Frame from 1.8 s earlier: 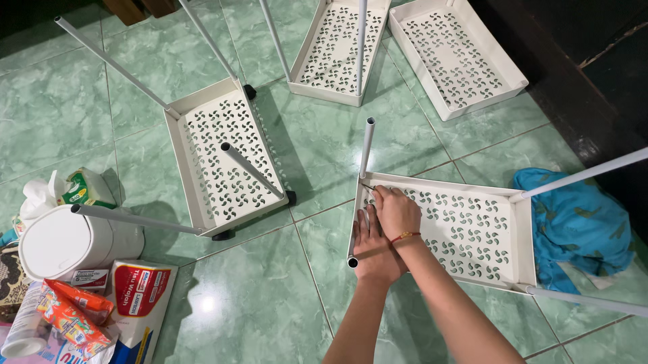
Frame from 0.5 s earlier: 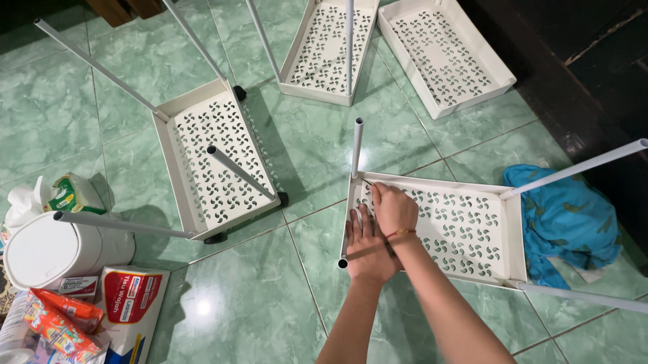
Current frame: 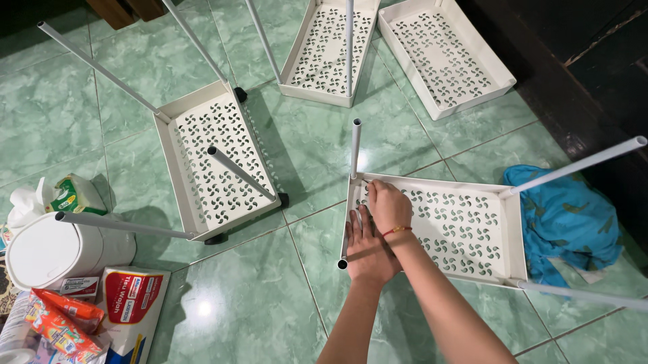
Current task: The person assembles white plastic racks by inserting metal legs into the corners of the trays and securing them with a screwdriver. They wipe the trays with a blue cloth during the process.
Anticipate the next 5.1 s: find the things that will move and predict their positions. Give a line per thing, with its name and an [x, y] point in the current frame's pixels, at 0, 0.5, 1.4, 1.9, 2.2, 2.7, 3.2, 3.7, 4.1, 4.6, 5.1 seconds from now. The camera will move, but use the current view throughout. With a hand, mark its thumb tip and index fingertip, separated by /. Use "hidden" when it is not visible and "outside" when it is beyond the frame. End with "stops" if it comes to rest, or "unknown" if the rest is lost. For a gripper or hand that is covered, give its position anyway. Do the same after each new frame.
small yellow-handled screwdriver: [369, 183] [367, 186] [371, 189] [401, 210] [409, 243] stops
blue patterned cloth: [562, 222] [562, 222] [562, 222] [562, 222] [562, 222] [565, 221] [496, 236] [428, 221] [451, 230] [440, 228] [442, 231]
left hand: [411, 245]/[375, 209] [409, 246]/[373, 209] [406, 245]/[375, 209] [405, 249]/[373, 212] [405, 254]/[372, 214] [404, 253]/[372, 214] [404, 255]/[372, 216] [392, 246]/[372, 213] [392, 242]/[371, 212] [396, 248]/[373, 213] [394, 249]/[371, 210]
right hand: [371, 185]/[373, 185] [369, 188]/[373, 189] [373, 191]/[375, 194] [399, 217]/[409, 222] [496, 198]/[503, 203] [529, 234]/[533, 239] [433, 187]/[437, 187] [354, 207]/[357, 192] [389, 204]/[393, 188] [367, 205]/[366, 188] [367, 205]/[360, 191]

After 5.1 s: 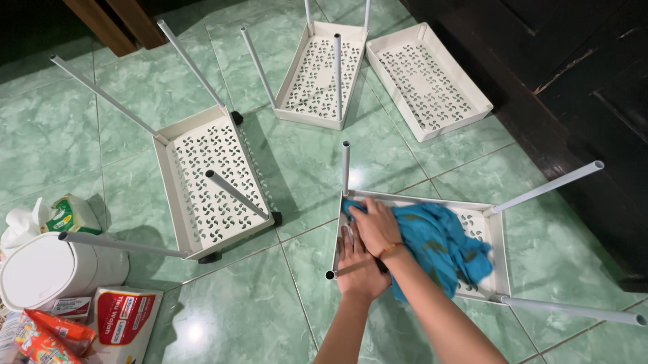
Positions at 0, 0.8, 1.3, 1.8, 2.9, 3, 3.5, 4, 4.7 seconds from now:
white plastic tray with metal legs: [422, 246] [420, 244] [421, 244] [414, 238] [377, 233] [376, 233] [377, 226] [379, 226] [386, 227]
blue patterned cloth: [430, 244] [427, 240] [463, 265] [420, 236] [427, 281] [428, 274] [429, 242] [431, 243] [447, 251]
left hand: [386, 263]/[363, 225] [394, 260]/[368, 227] [391, 258]/[366, 228] [379, 258]/[350, 230] [392, 250]/[370, 227] [392, 249]/[371, 225] [393, 253]/[372, 222] [395, 254]/[372, 222] [399, 257]/[380, 224]
right hand: [360, 220]/[353, 206] [360, 217]/[355, 202] [419, 226]/[415, 213] [352, 228]/[343, 218] [413, 207]/[414, 190] [410, 194]/[409, 182] [400, 184]/[404, 172] [402, 181]/[399, 165] [405, 186]/[407, 180]

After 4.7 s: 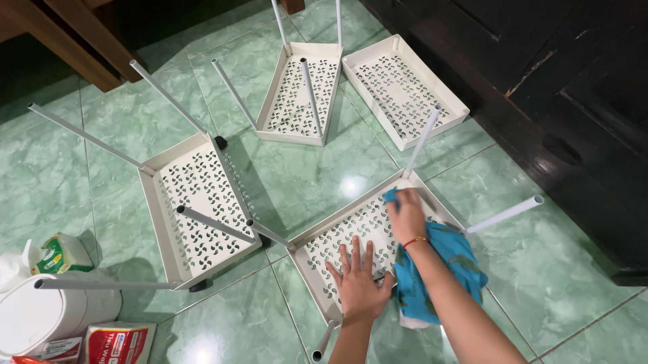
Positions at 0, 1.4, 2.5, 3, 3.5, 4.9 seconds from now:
blue patterned cloth: [437, 266] [437, 259] [400, 249] [447, 240] [452, 249] [487, 337]
left hand: [389, 275]/[368, 242] [390, 278]/[372, 243] [389, 284]/[374, 252] [386, 275]/[372, 245] [386, 275]/[373, 245] [373, 303]/[365, 308]
right hand: [392, 201]/[394, 194] [387, 202]/[394, 192] [336, 236]/[333, 234] [412, 186]/[414, 186] [413, 207]/[424, 183] [460, 288]/[456, 290]

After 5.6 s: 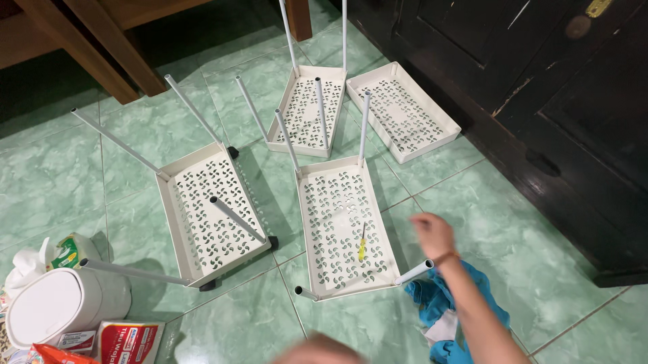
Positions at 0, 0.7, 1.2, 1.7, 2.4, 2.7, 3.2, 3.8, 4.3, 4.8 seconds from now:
white plastic tray with metal legs: [342, 224] [346, 265] [373, 261] [387, 270] stops
small yellow-handled screwdriver: [362, 244] [377, 248] [396, 247] [387, 236] [370, 208] [370, 207] [366, 210] [371, 207] [368, 207] [361, 211]
right hand: [412, 229]/[409, 226] [366, 262]/[377, 252] [393, 252]/[401, 254] [390, 237]/[391, 237] [369, 215]/[372, 211] [371, 209]/[373, 211] [366, 210]/[370, 215] [373, 206]/[374, 213] [368, 204]/[369, 211] [364, 210]/[367, 211]

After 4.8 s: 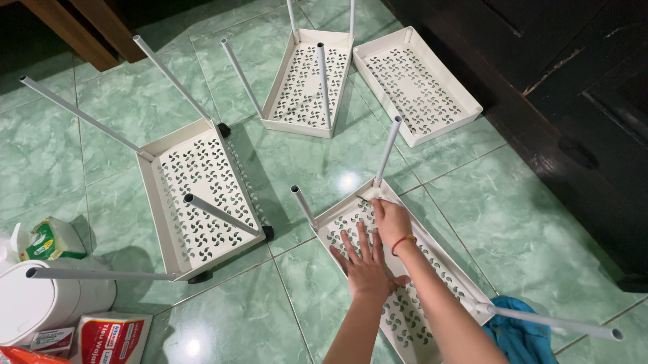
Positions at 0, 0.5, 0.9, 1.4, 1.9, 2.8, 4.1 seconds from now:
small yellow-handled screwdriver: [372, 201] [376, 194] [387, 196] [386, 194] [389, 193] [389, 196] [393, 203]
left hand: [403, 279]/[372, 230] [387, 275]/[374, 240] [409, 282]/[375, 231] [407, 282]/[376, 230] [411, 283]/[375, 231] [411, 283]/[376, 230] [390, 277]/[376, 230]
right hand: [375, 201]/[378, 202] [373, 214]/[379, 192] [387, 198]/[387, 194] [388, 208]/[390, 195] [395, 206]/[395, 199] [391, 210]/[393, 205] [395, 206]/[390, 216]

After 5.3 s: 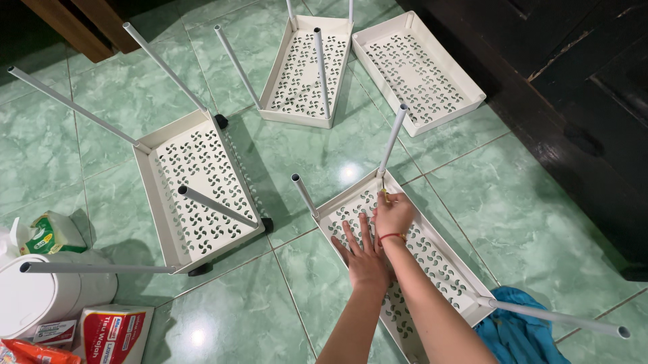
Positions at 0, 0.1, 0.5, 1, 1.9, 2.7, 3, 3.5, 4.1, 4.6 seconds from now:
small yellow-handled screwdriver: [385, 193] [382, 190] [391, 201] [386, 192] [381, 185] [377, 201] [376, 198] [361, 202] [366, 203] [342, 217]
left hand: [393, 272]/[375, 224] [394, 272]/[375, 224] [401, 271]/[377, 222] [404, 273]/[375, 219] [412, 272]/[375, 222] [412, 274]/[375, 223] [412, 272]/[376, 222] [384, 269]/[372, 233] [393, 270]/[371, 227] [380, 271]/[369, 240]
right hand: [379, 192]/[382, 200] [381, 191]/[383, 197] [391, 203]/[390, 210] [384, 189]/[389, 194] [381, 191]/[387, 193] [374, 200]/[379, 201] [376, 198]/[381, 197] [360, 205]/[364, 205] [360, 205]/[365, 204] [341, 218]/[346, 216]

